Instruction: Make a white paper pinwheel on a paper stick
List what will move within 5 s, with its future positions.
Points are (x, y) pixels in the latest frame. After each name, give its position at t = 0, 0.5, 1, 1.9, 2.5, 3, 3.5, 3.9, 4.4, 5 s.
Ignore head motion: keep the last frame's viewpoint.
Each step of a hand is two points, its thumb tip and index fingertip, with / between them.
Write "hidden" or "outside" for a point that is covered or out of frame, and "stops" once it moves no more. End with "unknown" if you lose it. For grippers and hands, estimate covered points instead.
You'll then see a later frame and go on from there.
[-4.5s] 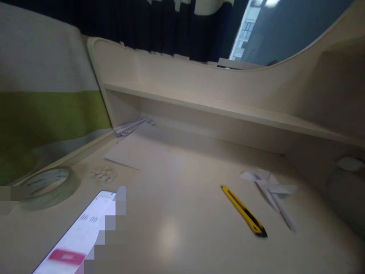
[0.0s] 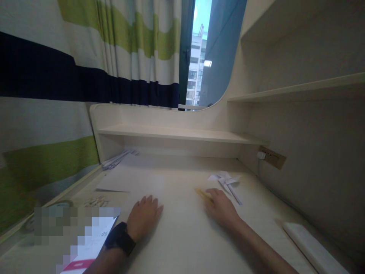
yellow and black utility knife: (205, 196) (216, 190) (223, 196) stops
small white paper sheet: (149, 192) (183, 204) (187, 207) (190, 218) (188, 212) (181, 214) (194, 237) (195, 228) (194, 240) (193, 237)
left hand: (161, 206)/(160, 204) (183, 211)/(186, 206) (183, 221)/(187, 211) (171, 192)/(171, 192) (173, 188)/(172, 189) (175, 191)/(172, 194) (190, 205)/(187, 201) (194, 206)/(193, 202) (192, 205)/(195, 204) (189, 206)/(194, 198)
right hand: (209, 201)/(206, 192) (220, 194)/(218, 192) unknown

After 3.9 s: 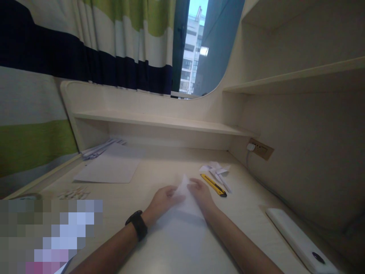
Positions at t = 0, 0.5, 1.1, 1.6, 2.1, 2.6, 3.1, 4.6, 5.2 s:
small white paper sheet: (185, 218) (183, 229) (182, 226) (180, 226) (177, 234) (178, 236) (179, 238) (191, 238) (191, 243)
left hand: (185, 197)/(183, 192) (182, 195)/(185, 194) (179, 196)/(184, 188) (180, 201)/(185, 192) (183, 200)/(182, 199) (184, 204)/(181, 207) (184, 206)/(182, 207) (186, 202)/(182, 206) (188, 209)/(184, 211)
right hand: (188, 185)/(189, 181) (183, 191)/(186, 190) (188, 185)/(188, 188) (193, 182)/(193, 185) (186, 188)/(188, 190) (184, 190)/(187, 194) (185, 188)/(187, 193) stops

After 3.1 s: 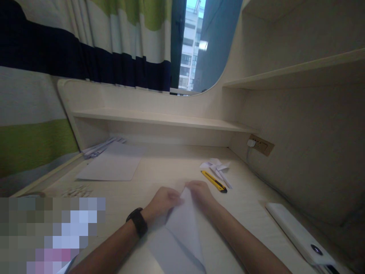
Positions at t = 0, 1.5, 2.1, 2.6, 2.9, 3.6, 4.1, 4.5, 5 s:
small white paper sheet: (181, 232) (192, 233) (192, 237) (192, 238) (192, 236) (192, 237) (191, 231) (185, 222) (175, 227)
left hand: (185, 202)/(183, 203) (187, 198)/(183, 202) (189, 205)/(185, 206) (188, 206)/(185, 208) (188, 205)/(185, 206) (188, 205)/(186, 206) (183, 196)/(179, 201) (179, 191)/(177, 196) (171, 191)/(167, 196)
right hand: (186, 185)/(188, 190) (185, 184)/(186, 189) (187, 184)/(187, 187) (189, 186)/(189, 185) (188, 182)/(188, 185) (186, 182)/(187, 189) (182, 186)/(186, 194) (182, 187)/(185, 198) (173, 207)/(171, 191)

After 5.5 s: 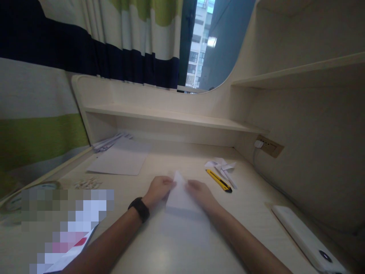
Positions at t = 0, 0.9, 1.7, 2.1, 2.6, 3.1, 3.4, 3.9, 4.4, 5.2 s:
small white paper sheet: (184, 215) (190, 223) (181, 233) (180, 223) (184, 215) (182, 212) (180, 208) (182, 214) stops
left hand: (180, 184)/(175, 189) (180, 177)/(178, 182) (184, 181)/(178, 191) (176, 173)/(169, 183) (176, 179)/(169, 189) (176, 180)/(167, 189) (171, 179)/(164, 188) (183, 194)/(184, 183) (181, 193)/(184, 184) (178, 190)/(180, 179)
right hand: (186, 185)/(185, 185) (181, 192)/(183, 197) (179, 190)/(183, 197) (180, 196)/(185, 201) (185, 195)/(193, 199) (187, 198)/(195, 202) (192, 200)/(199, 204) (191, 201)/(197, 207) (179, 217)/(180, 196) (200, 255)/(196, 218)

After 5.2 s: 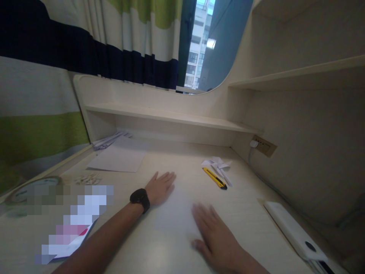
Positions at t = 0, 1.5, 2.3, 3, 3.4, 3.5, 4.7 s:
small white paper sheet: (177, 209) (175, 201) (182, 218) (178, 226) (170, 211) (163, 206) (188, 223)
left hand: (175, 186)/(177, 176) (171, 174)/(171, 179) (178, 187)/(175, 191) (176, 178)/(174, 184) (166, 169)/(162, 175) (159, 166)/(157, 170) (174, 177)/(174, 177)
right hand: (195, 245)/(192, 212) (180, 183)/(182, 182) (183, 176)/(183, 179) (176, 183)/(176, 187) (175, 188)/(175, 192) (175, 191)/(175, 194) (180, 190)/(182, 194)

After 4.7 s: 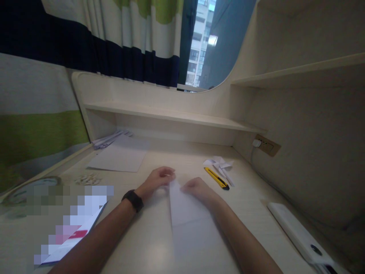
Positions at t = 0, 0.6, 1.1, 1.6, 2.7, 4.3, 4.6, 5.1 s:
small white paper sheet: (190, 225) (196, 228) (196, 204) (181, 189) (181, 192) (179, 170) (179, 165) (181, 179)
left hand: (175, 177)/(176, 177) (173, 198)/(172, 202) (175, 177)/(174, 184) (174, 176)/(173, 181) (176, 176)/(179, 174) (167, 165)/(173, 165) (180, 177)/(181, 173) (176, 186)/(178, 183)
right hand: (181, 190)/(183, 195) (182, 203)/(183, 205) (193, 179)/(195, 182) (187, 177)/(186, 176) (191, 171)/(186, 173) (192, 173)/(193, 163) (188, 173)/(191, 166) (192, 185)/(191, 184)

